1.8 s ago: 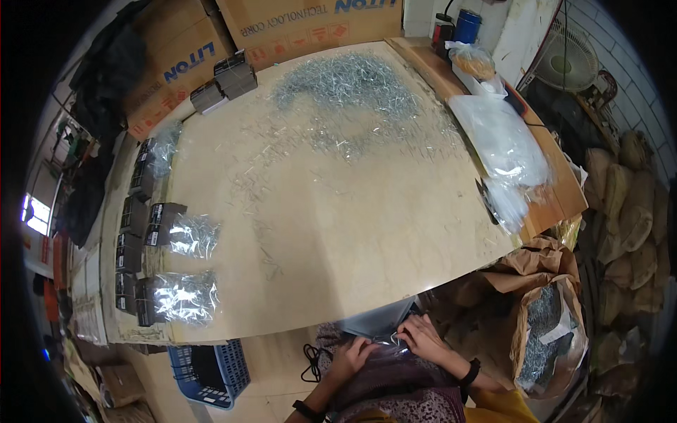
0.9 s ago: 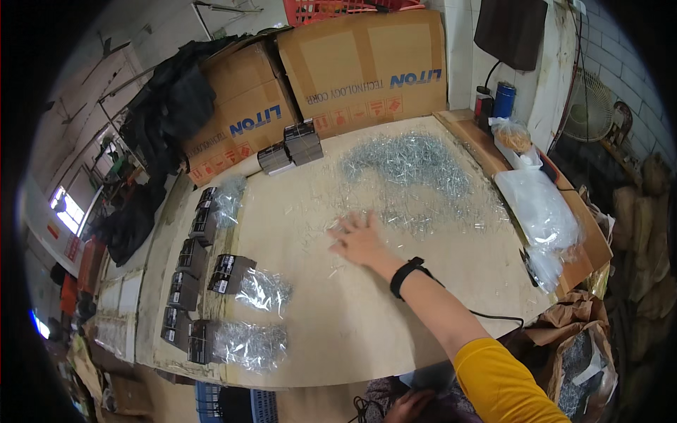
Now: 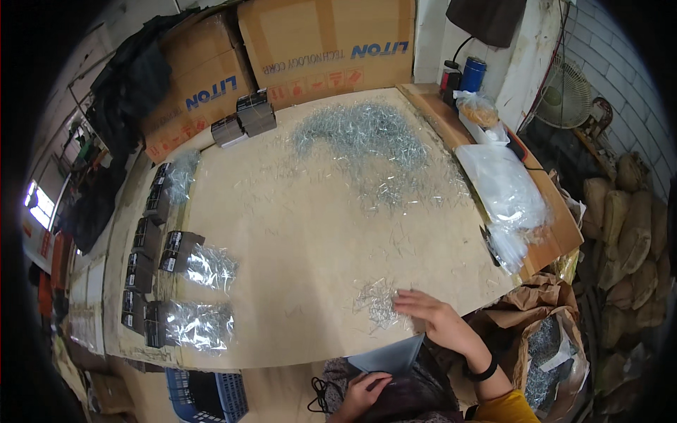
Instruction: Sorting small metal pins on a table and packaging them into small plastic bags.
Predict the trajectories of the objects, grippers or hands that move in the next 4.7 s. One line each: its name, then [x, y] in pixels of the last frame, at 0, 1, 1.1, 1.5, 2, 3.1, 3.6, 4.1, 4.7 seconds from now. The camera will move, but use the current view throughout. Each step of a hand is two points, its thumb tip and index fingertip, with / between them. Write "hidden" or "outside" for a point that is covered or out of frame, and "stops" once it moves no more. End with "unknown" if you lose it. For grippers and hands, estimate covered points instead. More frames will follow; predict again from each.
small bunch of metal pins: [379, 302] [381, 320] [389, 319] [386, 331] hidden hidden hidden hidden hidden
left hand: [388, 381]/[388, 376] [389, 381]/[388, 376] [389, 382]/[388, 376] [389, 382]/[389, 377] [390, 386]/[390, 380] [389, 390]/[392, 385] [388, 391]/[393, 388] [391, 389]/[394, 385] [388, 398]/[391, 394]
right hand: [419, 317]/[399, 303] [406, 313]/[376, 298] [414, 312]/[390, 289] [417, 333]/[398, 314] [359, 350]/[353, 327] [418, 362]/[397, 359] [410, 386]/[401, 373] [404, 390]/[394, 375] [410, 390]/[400, 384]

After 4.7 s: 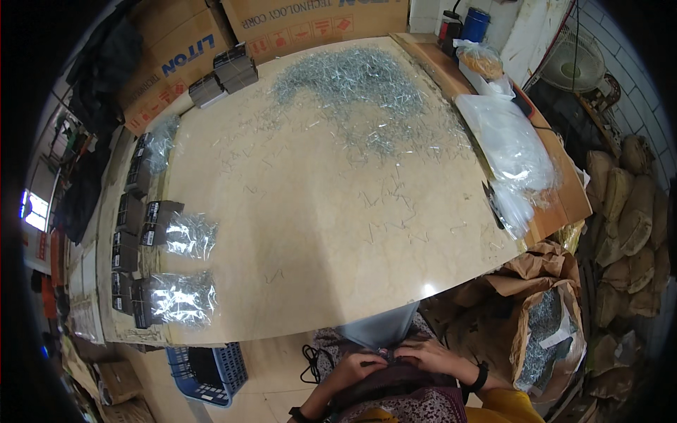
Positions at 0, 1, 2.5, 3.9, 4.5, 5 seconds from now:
small clear plastic bag: [389, 357] [363, 295] [356, 306] [328, 285] [330, 283] [333, 292]
left hand: [381, 367]/[384, 363] [371, 294]/[368, 264] [345, 284]/[346, 246] [348, 286]/[340, 264] [341, 280]/[337, 259] [325, 276]/[332, 264]
right hand: [405, 360]/[394, 353] [383, 303]/[372, 265] [381, 289]/[385, 279] [335, 275]/[334, 267] [355, 278]/[353, 265] [344, 276]/[341, 266]

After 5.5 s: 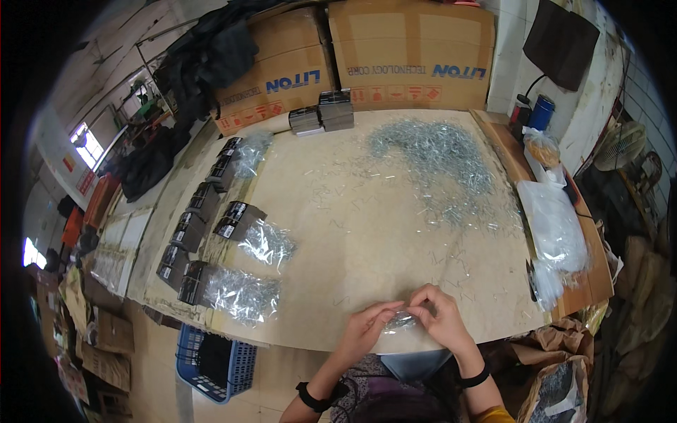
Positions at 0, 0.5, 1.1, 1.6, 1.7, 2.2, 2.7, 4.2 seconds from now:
small clear plastic bag: [399, 320] [389, 312] [400, 313] [282, 249] [273, 244] stops
small clear plastic bag: hidden hidden hidden hidden hidden hidden [541, 281] [428, 365]
left hand: [391, 313]/[398, 302] [396, 319]/[388, 293] [404, 322]/[399, 303] [299, 257]/[286, 257] [288, 255]/[271, 251] [343, 317]/[336, 296] [349, 317]/[346, 309] [420, 349]/[417, 349]
right hand: [409, 313]/[411, 307] [401, 311]/[402, 289] [409, 301]/[413, 301] [525, 294]/[525, 290] [555, 291]/[554, 286] [550, 282]/[560, 271] [540, 282]/[549, 276] [507, 327]/[522, 317]

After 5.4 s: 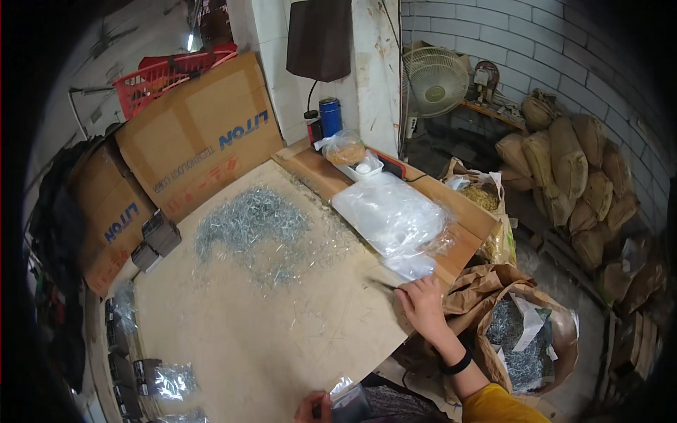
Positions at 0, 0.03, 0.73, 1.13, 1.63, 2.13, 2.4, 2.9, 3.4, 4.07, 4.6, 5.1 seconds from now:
small clear plastic bag: [347, 396] [347, 396] [341, 392] [348, 396] outside outside [369, 416] outside outside hidden hidden hidden
black thread snips: [387, 287] [384, 290] [470, 238] [461, 228] stops
left hand: [325, 398]/[321, 393] [325, 398]/[321, 393] [321, 398]/[317, 394] [322, 398]/[319, 394] outside/[344, 422] outside outside outside/[363, 421] outside outside/[365, 420] outside/[362, 421] outside/[361, 422]
right hand: [399, 293]/[405, 291] [399, 294]/[405, 293] [483, 243]/[484, 243] [465, 241]/[465, 237] [361, 415]/[359, 414] [372, 420]/[361, 419] [373, 422]/[367, 421] [371, 421]/[372, 421] [389, 420]/[389, 420] [386, 398]/[387, 393] [347, 314]/[350, 279] [305, 324]/[289, 308]

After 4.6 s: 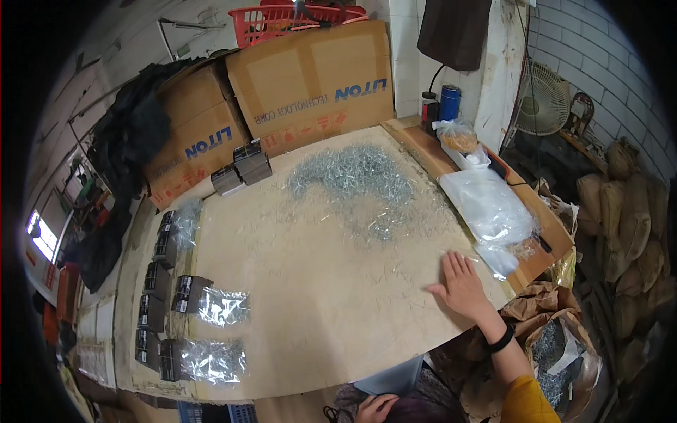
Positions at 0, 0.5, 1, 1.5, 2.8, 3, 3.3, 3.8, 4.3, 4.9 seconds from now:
small bunch of metal pins: hidden [380, 267] [393, 295] [382, 312] [383, 312] [383, 312] [383, 312] [383, 312] [383, 315] [386, 320]
right hand: [426, 287]/[438, 257] [380, 287]/[369, 268] [385, 311]/[377, 291] [417, 339]/[396, 326] [414, 362]/[396, 346] [413, 377]/[395, 365] [411, 354]/[401, 341] [376, 373]/[365, 359] [373, 361]/[371, 336] [385, 380]/[381, 359]

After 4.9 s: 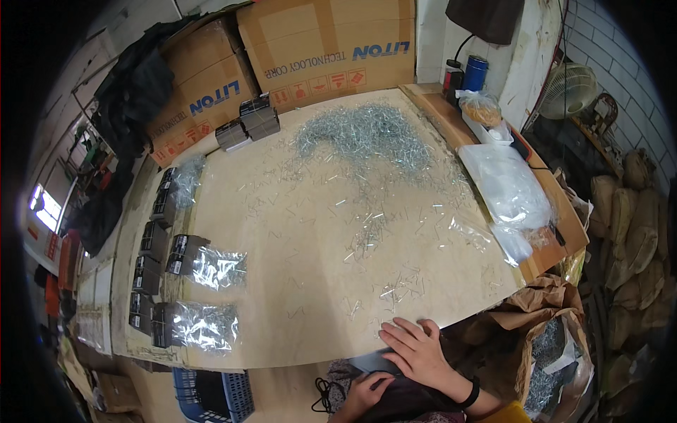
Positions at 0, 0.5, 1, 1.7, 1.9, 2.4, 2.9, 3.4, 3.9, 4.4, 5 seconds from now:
small bunch of metal pins: [396, 291] [396, 291] [396, 291] [392, 297] [394, 292] [394, 292] [395, 294] [378, 311] [376, 315] stops
right hand: [385, 358]/[384, 335] [436, 325]/[424, 302] [428, 350]/[413, 334] [402, 343]/[389, 324] [399, 346]/[379, 331] [370, 340]/[349, 321] [389, 334]/[387, 316] [413, 339]/[392, 320] [433, 331]/[416, 312] [407, 329]/[390, 310] [412, 330]/[394, 310]

